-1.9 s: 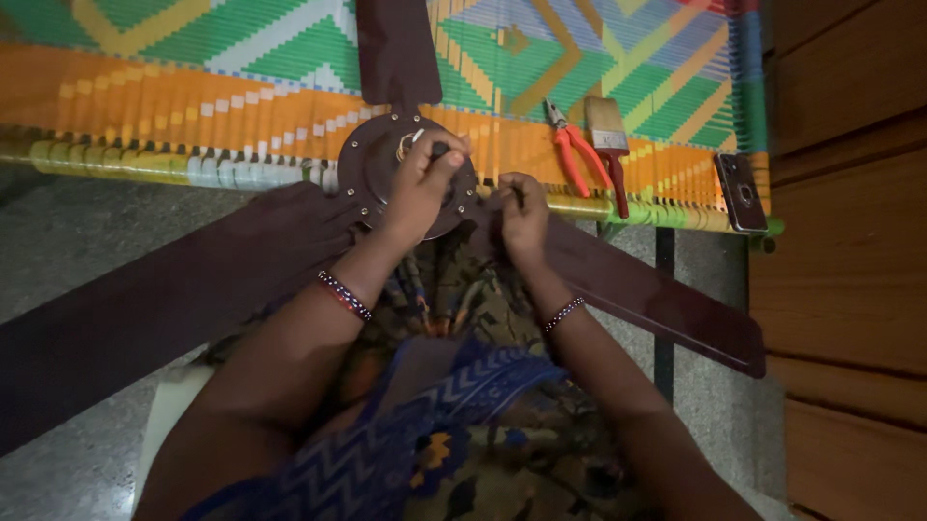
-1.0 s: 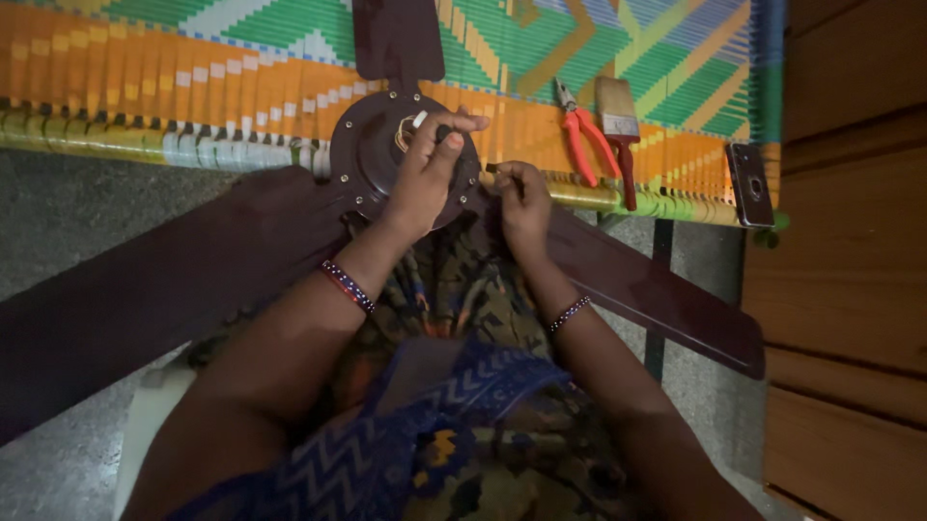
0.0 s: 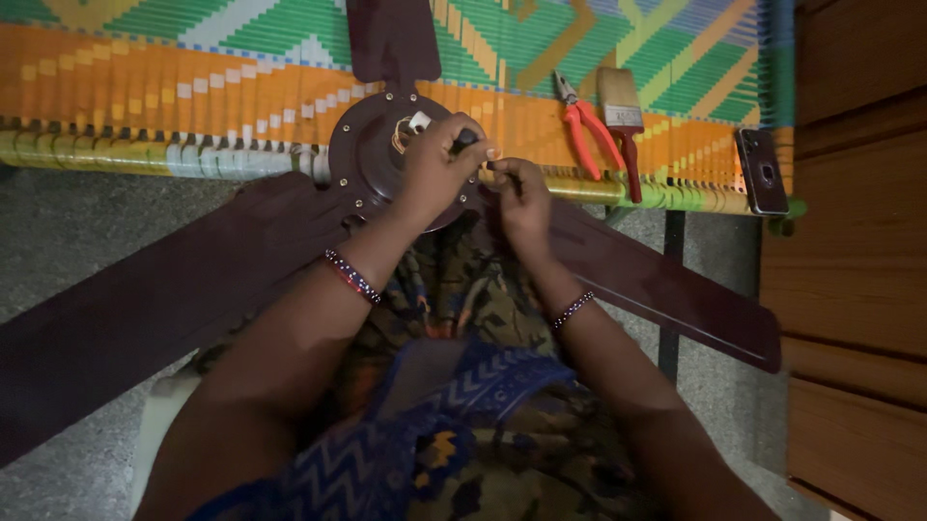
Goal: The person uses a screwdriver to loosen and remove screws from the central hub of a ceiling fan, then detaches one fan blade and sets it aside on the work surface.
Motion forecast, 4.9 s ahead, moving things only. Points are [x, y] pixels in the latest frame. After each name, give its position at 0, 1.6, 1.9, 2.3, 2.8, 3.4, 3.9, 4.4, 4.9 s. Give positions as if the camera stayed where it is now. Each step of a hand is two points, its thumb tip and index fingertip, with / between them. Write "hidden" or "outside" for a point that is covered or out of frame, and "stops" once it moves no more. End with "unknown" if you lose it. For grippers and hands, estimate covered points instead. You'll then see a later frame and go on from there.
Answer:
black-handled screwdriver: [465, 140] [517, 168] [513, 175] [524, 163] [517, 154] [507, 169] [500, 169] [526, 156] [520, 161]
left hand: [493, 145]/[481, 142] outside outside [576, 506]/[629, 485] [580, 505]/[631, 493] [509, 465]/[562, 460] [478, 493]/[537, 496] [433, 234]/[455, 215] [432, 238]/[449, 219]
right hand: [501, 173]/[501, 166] [495, 174]/[520, 131] [495, 175]/[525, 133] [503, 167]/[524, 128] [499, 160]/[536, 116] [498, 177]/[524, 134] [482, 172]/[493, 149] [514, 163]/[573, 117] [509, 167]/[544, 128]

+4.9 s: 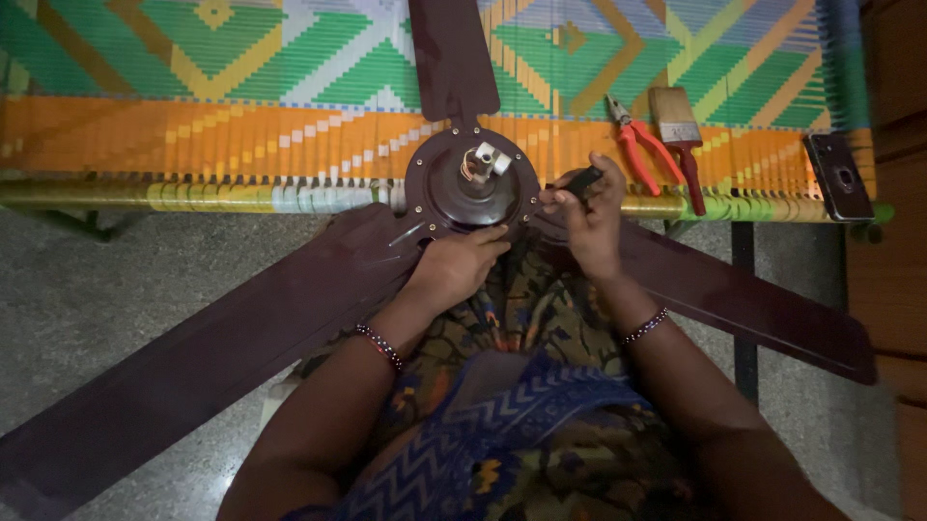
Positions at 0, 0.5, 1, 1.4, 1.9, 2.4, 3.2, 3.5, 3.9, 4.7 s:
black-handled screwdriver: [571, 185] [559, 185] [554, 190] [552, 193] [548, 179] [534, 151] [514, 141] [521, 136] [524, 135] [528, 150]
brown three-blade ceiling fan: [472, 187] [472, 187] [472, 187] [465, 181] [458, 158] [454, 155] [443, 150] stops
left hand: [488, 264]/[504, 245] [488, 256]/[502, 241] [519, 218]/[525, 204] [508, 216]/[523, 203] [491, 203]/[495, 196] [490, 202]/[496, 190] [493, 187]/[504, 173] stops
right hand: [561, 192]/[594, 153] [564, 192]/[570, 158] [562, 193]/[568, 174] [549, 202]/[566, 189] [562, 185]/[568, 172] [541, 144]/[548, 134] [529, 142]/[530, 130] [530, 139]/[535, 125] [538, 136]/[537, 117] [539, 153]/[545, 130]

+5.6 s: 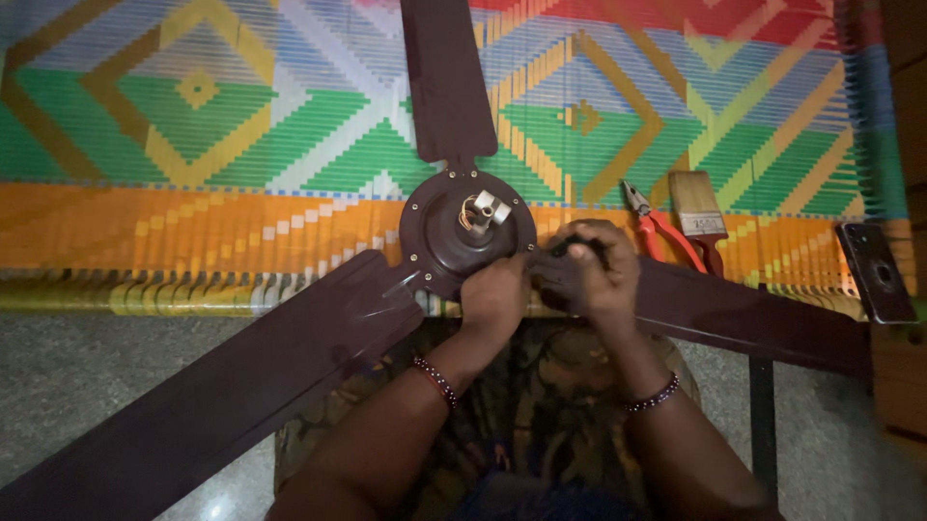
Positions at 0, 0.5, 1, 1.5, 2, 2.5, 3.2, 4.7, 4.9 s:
black-handled screwdriver: [562, 246] [580, 236] [572, 247] [570, 244] [575, 240] [572, 241] [611, 244] [593, 239] [581, 238]
right hand: [574, 248]/[580, 230] [607, 225]/[618, 212] [589, 240]/[599, 229] [584, 240]/[593, 228] [588, 239]/[593, 226] [584, 242]/[596, 227] [640, 215]/[643, 198] [624, 218]/[633, 204] [607, 224]/[619, 211]

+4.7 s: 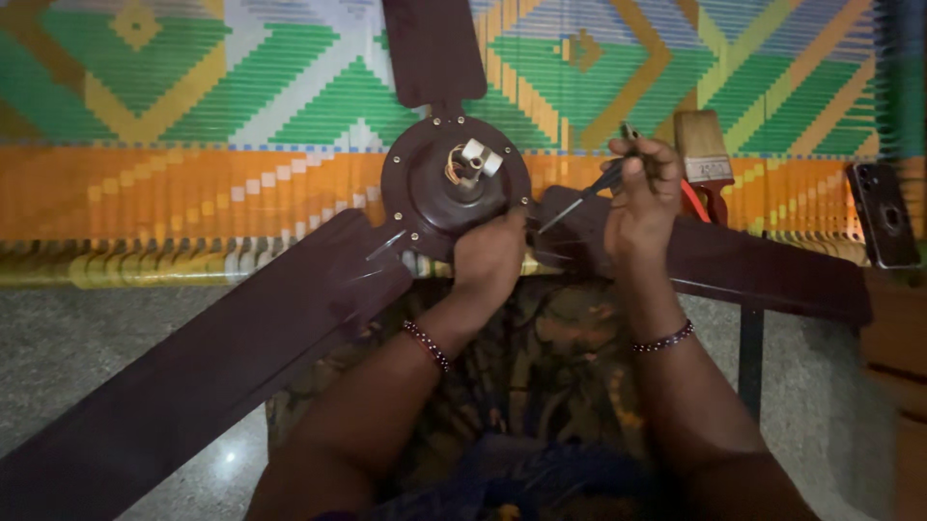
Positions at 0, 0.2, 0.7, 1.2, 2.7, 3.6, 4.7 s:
black-handled screwdriver: [597, 185] [584, 185] [573, 190] [575, 186] [582, 182] [577, 184] [577, 190]
right hand: [632, 162]/[644, 145] [613, 168]/[627, 153] [591, 181]/[608, 162] [591, 189]/[599, 164] [609, 169]/[621, 154] [598, 180]/[608, 165] [593, 182]/[606, 172]

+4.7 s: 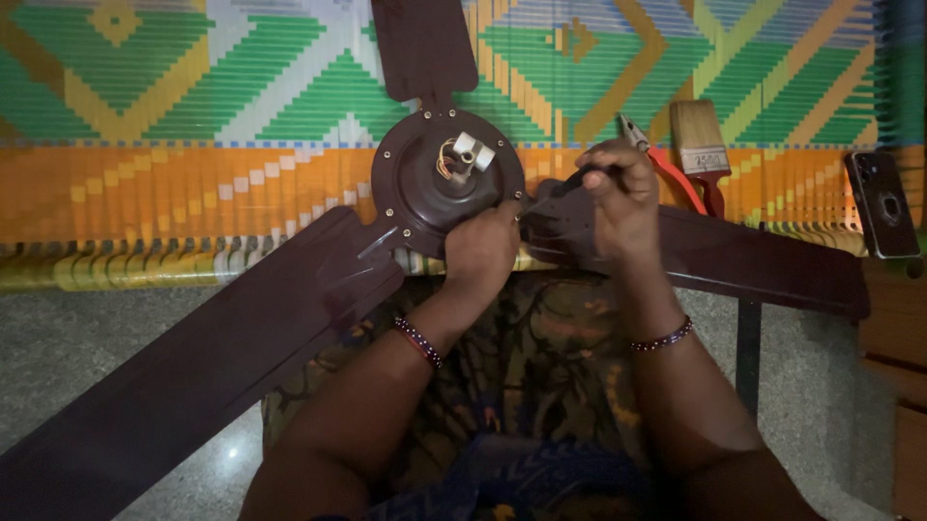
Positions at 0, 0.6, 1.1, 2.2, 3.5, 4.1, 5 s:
black-handled screwdriver: [571, 182] [565, 182] [566, 185] [570, 177] [610, 178] [559, 192] [658, 180]
left hand: [513, 225]/[515, 212] [512, 227]/[514, 213] [512, 227]/[514, 214] [510, 227]/[518, 211] [519, 224]/[514, 213] [510, 197]/[507, 195] [511, 216]/[512, 209]
right hand: [586, 174]/[600, 164] [579, 178]/[590, 157] [581, 186]/[594, 173] [588, 175]/[596, 160] [652, 143]/[659, 123] [530, 203]/[537, 189] [604, 123]/[605, 121]

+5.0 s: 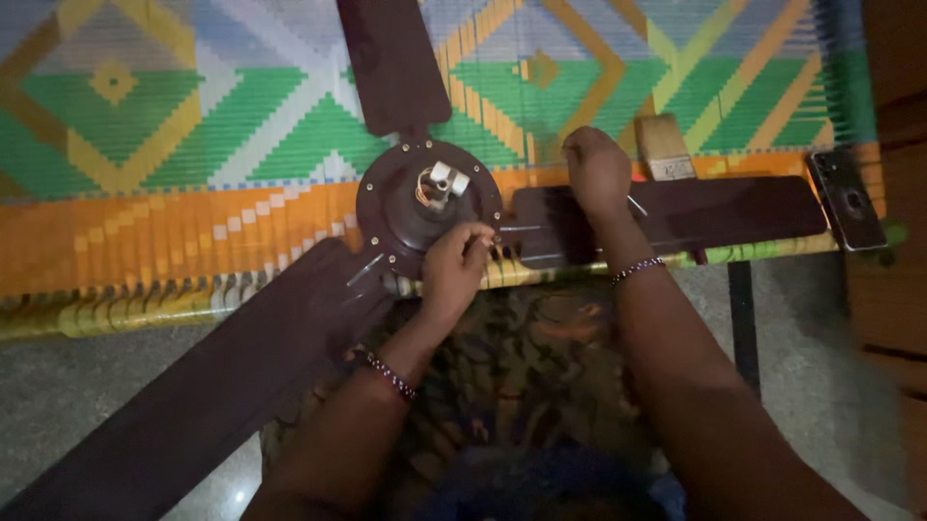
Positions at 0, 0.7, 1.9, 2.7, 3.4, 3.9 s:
black-handled screwdriver: [626, 195] [575, 136] [538, 180] [534, 177] [526, 172] [519, 176]
small metal screw: [494, 240] hidden [330, 180] stops
left hand: [487, 240]/[489, 233] [363, 203]/[367, 196] [329, 179]/[329, 171] [335, 181]/[336, 173] stops
right hand: [569, 146]/[570, 144] [573, 146]/[576, 109] [550, 161]/[560, 131] [532, 170]/[539, 141] [535, 175]/[540, 141] [536, 170]/[525, 155]

